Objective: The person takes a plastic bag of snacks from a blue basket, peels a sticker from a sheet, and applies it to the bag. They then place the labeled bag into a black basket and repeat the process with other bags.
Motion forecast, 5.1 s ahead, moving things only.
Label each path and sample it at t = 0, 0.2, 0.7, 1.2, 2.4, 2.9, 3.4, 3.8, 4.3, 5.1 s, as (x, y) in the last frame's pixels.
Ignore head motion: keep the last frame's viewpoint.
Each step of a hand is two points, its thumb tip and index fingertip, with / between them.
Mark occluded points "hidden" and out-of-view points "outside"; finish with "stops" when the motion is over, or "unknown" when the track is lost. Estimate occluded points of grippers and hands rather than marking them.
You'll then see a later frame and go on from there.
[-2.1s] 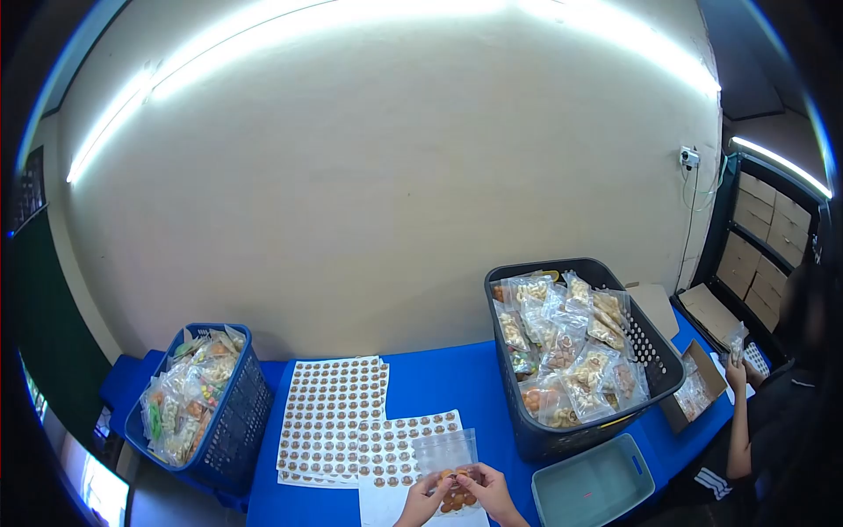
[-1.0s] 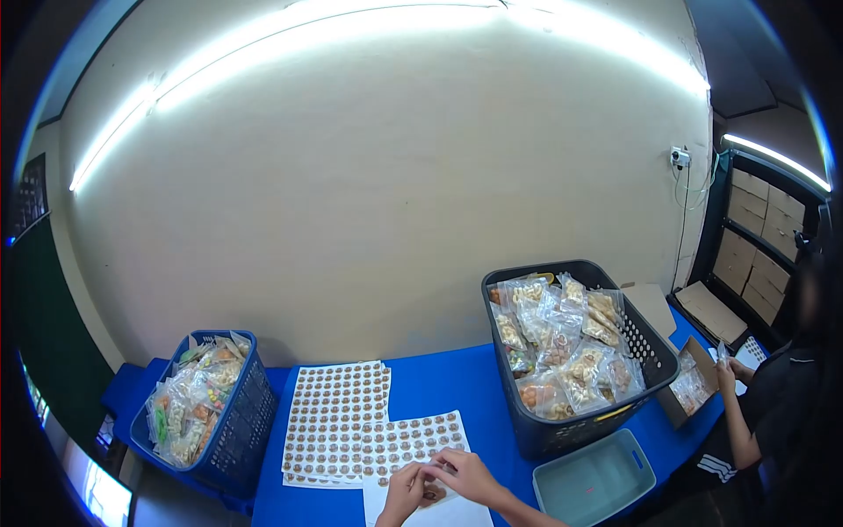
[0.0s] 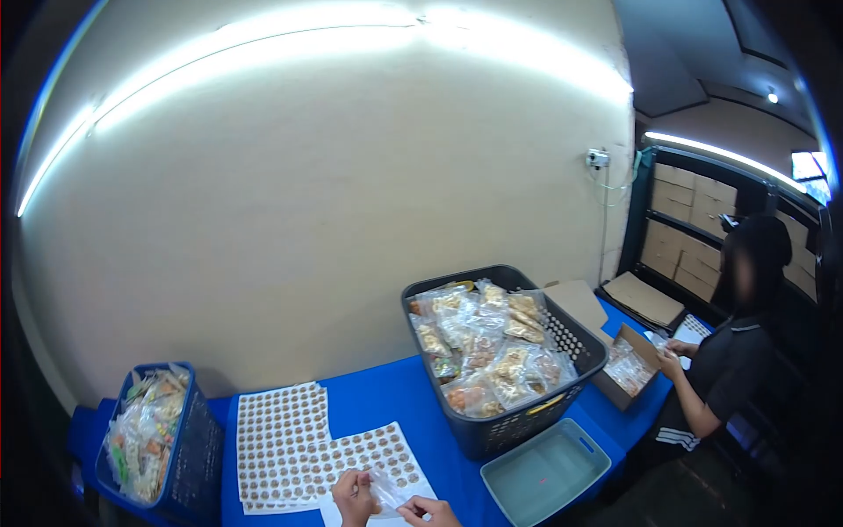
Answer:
clear bag of orange-brown snacks: (386, 493) (392, 492) (442, 483) (363, 484) (393, 484) (394, 481) (493, 402) stops
left hand: (364, 472)/(366, 481) (377, 471)/(372, 469) (434, 479)/(434, 475) (344, 472)/(348, 471) (395, 490)/(401, 486) (392, 491)/(396, 479) (317, 506)/(325, 496) (234, 481)/(238, 478) (163, 470)/(159, 475) (161, 488)/(147, 470)
right hand: (400, 512)/(414, 514) (412, 505)/(414, 507) (445, 483)/(451, 469) (380, 500)/(388, 496) (416, 513)/(412, 515) (431, 497)/(428, 510) (463, 456)/(444, 465) (427, 500)/(427, 514) (387, 520)/outside outside

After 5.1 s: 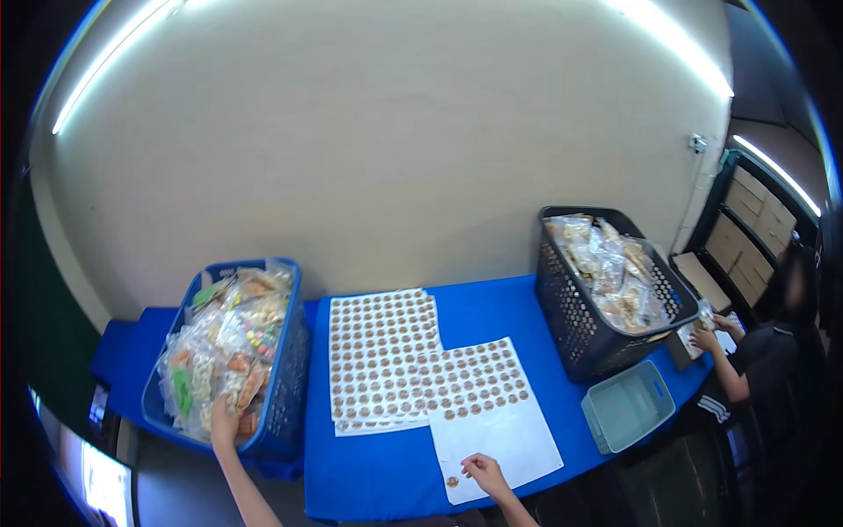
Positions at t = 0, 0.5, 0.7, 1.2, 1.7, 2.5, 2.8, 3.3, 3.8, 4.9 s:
clear bag of curved cream-yellow snacks: (230, 389) (231, 389) (230, 385) (462, 436) (402, 430) (339, 431) (343, 435) (359, 439) (343, 447) (464, 414)
round brown sticker: hidden hidden hidden hidden hidden (450, 410) (450, 410) (448, 411) (449, 411) (513, 385)
left hand: (244, 418)/(227, 395) (240, 423)/(220, 400) (226, 397)/(211, 376) (471, 484)/(481, 468) (403, 438)/(404, 429) (339, 438)/(339, 431) (342, 441)/(344, 435) (358, 444)/(358, 437) (348, 456)/(345, 446) (476, 424)/(465, 414)
right hand: (465, 464)/(462, 464) (465, 473)/(464, 474) (456, 460)/(455, 461) (474, 453)/(460, 454) (428, 446)/(423, 456) (480, 408)/(483, 397) (446, 422)/(452, 408) (445, 422)/(453, 409) (446, 422)/(453, 410) (519, 388)/(519, 386)

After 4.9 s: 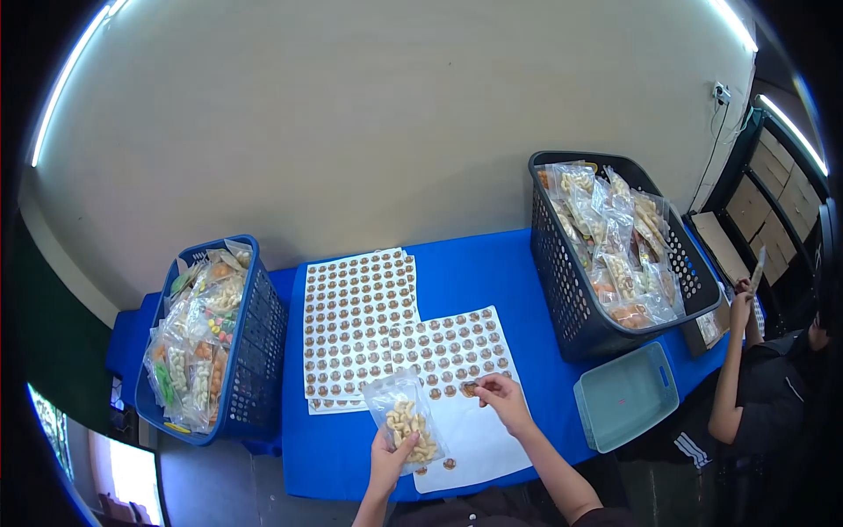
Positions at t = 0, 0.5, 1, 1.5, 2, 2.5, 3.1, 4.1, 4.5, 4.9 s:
clear bag of curved cream-yellow snacks: (404, 420) (477, 414) (510, 413) (511, 406) (514, 412) (524, 415) (522, 398) (503, 408) (503, 406) (514, 405)
round brown sticker: (469, 389) (503, 429) (515, 422) (515, 416) (519, 422) (527, 423) (526, 408) (506, 418) (506, 415) hidden
left hand: (415, 435)/(407, 419) (474, 426)/(470, 409) (502, 422)/(501, 408) (506, 418)/(501, 402) (512, 425)/(506, 410) (517, 432)/(514, 414) (513, 408)/(515, 404) (495, 417)/(500, 410) (504, 424)/(502, 413) (516, 425)/(508, 409)
right hand: (476, 391)/(478, 389) (511, 428)/(509, 415) (527, 421)/(534, 401) (526, 412)/(533, 391) (535, 414)/(548, 395) (529, 419)/(530, 410) (529, 425)/(532, 396) (510, 426)/(508, 403) (510, 418)/(509, 404) (520, 413)/(520, 403)

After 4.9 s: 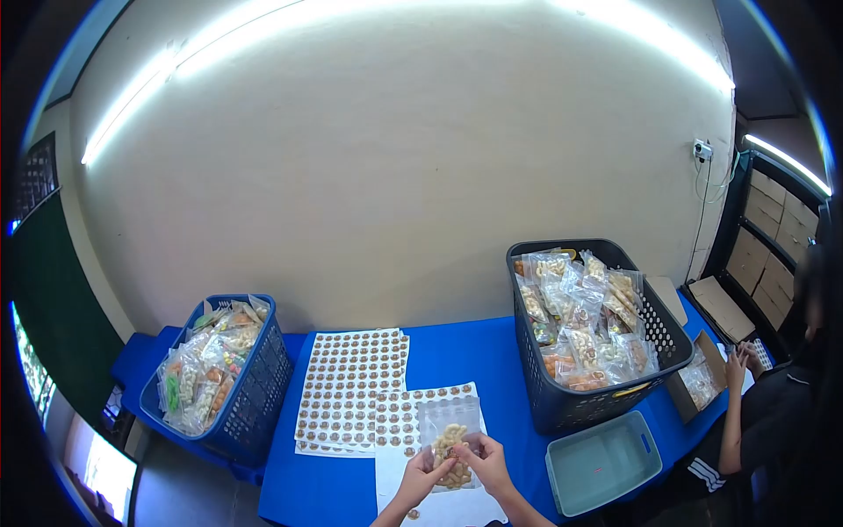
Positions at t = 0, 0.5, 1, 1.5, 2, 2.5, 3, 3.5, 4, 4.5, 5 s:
clear bag of curved cream-yellow snacks: (452, 444) (457, 449) (459, 453) (451, 455) (452, 450) (417, 447) (407, 456) (399, 449) (441, 434) (407, 450) (331, 450)
left hand: (452, 461)/(449, 449) (457, 464)/(455, 452) (451, 463)/(455, 457) (439, 466)/(441, 460) (442, 463)/(441, 453) (397, 425)/(403, 430) (406, 437)/(404, 441) (372, 424)/(374, 437) (438, 443)/(430, 434) (398, 440)/(400, 446) (305, 417)/(312, 424)
right hand: (454, 450)/(458, 444) (463, 447)/(467, 450) (463, 453)/(467, 457) (448, 469)/(457, 455) (455, 460)/(458, 450) (448, 459)/(453, 436) (418, 449)/(429, 452) (415, 470)/(424, 470) (439, 443)/(439, 427) (415, 460)/(427, 460) (426, 495)/(425, 498)

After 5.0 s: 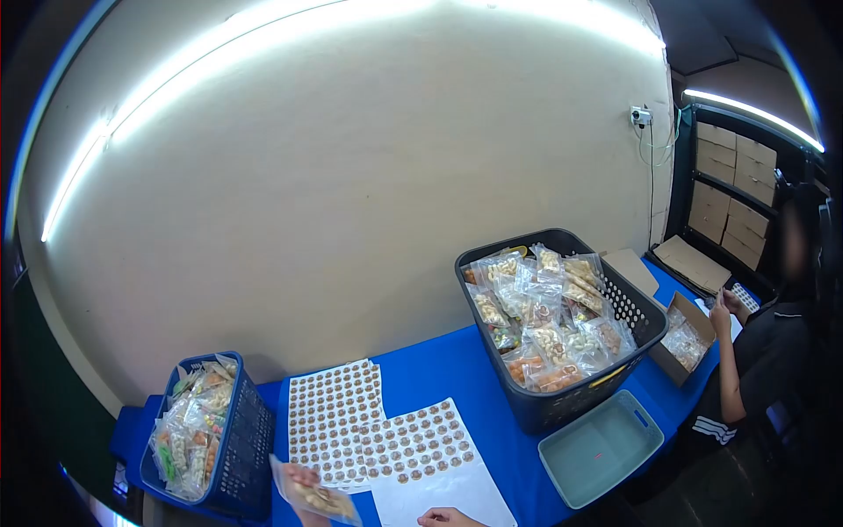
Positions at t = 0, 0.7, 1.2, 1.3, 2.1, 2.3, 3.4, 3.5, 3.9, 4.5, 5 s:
clear bag of curved cream-yellow snacks: (316, 494) (462, 469) (481, 453) (511, 415) hidden hidden hidden hidden hidden hidden hidden
clear bag of white oblong snacks: (195, 464) (195, 464) (195, 464) (195, 464) (195, 464) (195, 464) (184, 446) (170, 437) (273, 496) (279, 491) (255, 499)
round brown sticker: hidden (465, 468) (483, 460) (512, 426) hidden hidden hidden hidden hidden hidden hidden
left hand: (284, 467)/(291, 473) (444, 485)/(457, 479) (455, 471)/(469, 464) (447, 471)/(462, 459) (296, 485)/(298, 478) (225, 477)/(225, 470) (176, 459)/(176, 454) (167, 460)/(168, 453) (245, 505)/(251, 500) (274, 498)/(282, 495) (254, 507)/(259, 502)
right hand: (419, 521)/(419, 523) (487, 482)/(483, 490) (501, 484)/(498, 484) (526, 451)/(520, 448) (409, 499)/(418, 508) (364, 503)/(366, 494) (273, 514)/(275, 506) (272, 517)/(275, 513) (312, 487)/(281, 505) (290, 514)/(291, 509) (401, 481)/(403, 479)

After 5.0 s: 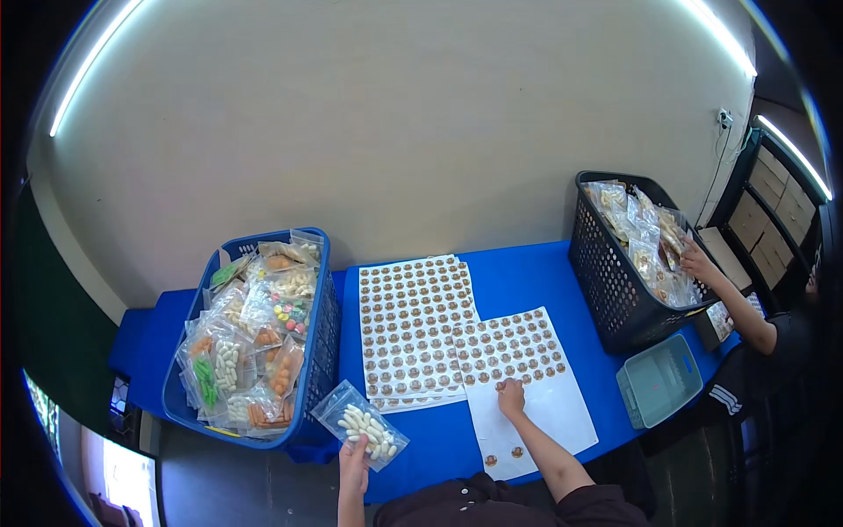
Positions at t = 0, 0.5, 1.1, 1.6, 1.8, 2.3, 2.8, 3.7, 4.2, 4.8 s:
clear bag of white oblong snacks: (361, 426) (383, 419) (377, 423) (376, 433) (384, 433) (483, 400) (564, 381) (569, 370) (563, 372) (570, 366)
round brown sticker: (501, 386) (500, 385) (500, 388) (501, 394) (502, 398) (545, 384) (617, 378) (613, 366) (603, 363) (611, 359)
left hand: (363, 437)/(366, 428) (386, 430)/(388, 422) (383, 434)/(383, 424) (382, 444)/(380, 434) (391, 443)/(389, 432) (484, 407)/(487, 408) (560, 391)/(558, 391) (580, 381)/(568, 376) (571, 379)/(562, 376) (580, 376)/(567, 375)
right hand: (502, 389)/(504, 388) (501, 390)/(503, 384) (501, 401)/(503, 395) (504, 393)/(502, 393) (502, 399)/(502, 399) (539, 391)/(532, 389) (588, 389)/(585, 374) (586, 378)/(589, 362) (577, 378)/(579, 363) (584, 374)/(587, 360)

